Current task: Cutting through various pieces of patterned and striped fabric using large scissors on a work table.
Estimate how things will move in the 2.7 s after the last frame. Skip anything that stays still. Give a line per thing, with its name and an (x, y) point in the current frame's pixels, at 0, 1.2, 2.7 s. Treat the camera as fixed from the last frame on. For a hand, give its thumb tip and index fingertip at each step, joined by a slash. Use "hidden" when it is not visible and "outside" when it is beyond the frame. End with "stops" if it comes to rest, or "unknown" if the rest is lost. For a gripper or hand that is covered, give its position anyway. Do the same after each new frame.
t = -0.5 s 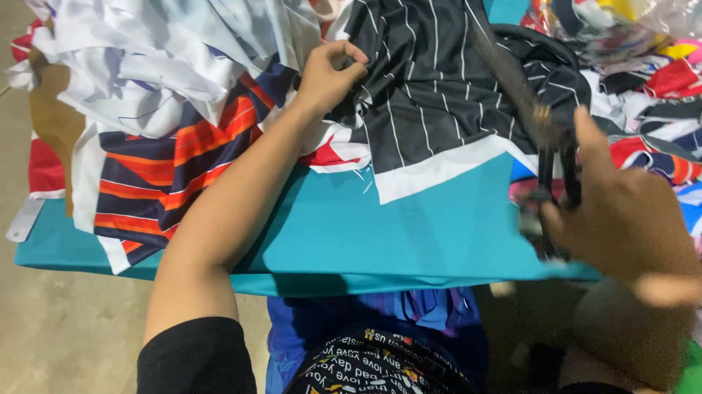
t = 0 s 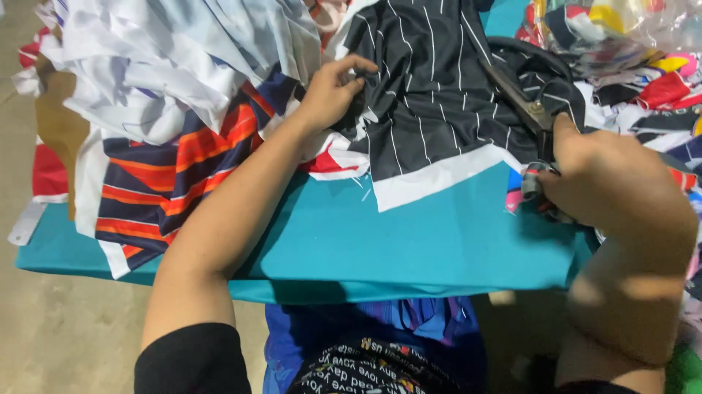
large metal scissors: (534, 113) (462, 57) (434, 86)
black fabric with white pinstripes: (441, 92) (442, 90) (468, 76)
left hand: (361, 81)/(377, 72) (367, 100)/(400, 79) (363, 93)/(375, 70)
right hand: (543, 174)/(566, 124) (464, 126)/(476, 71) (458, 150)/(459, 96)

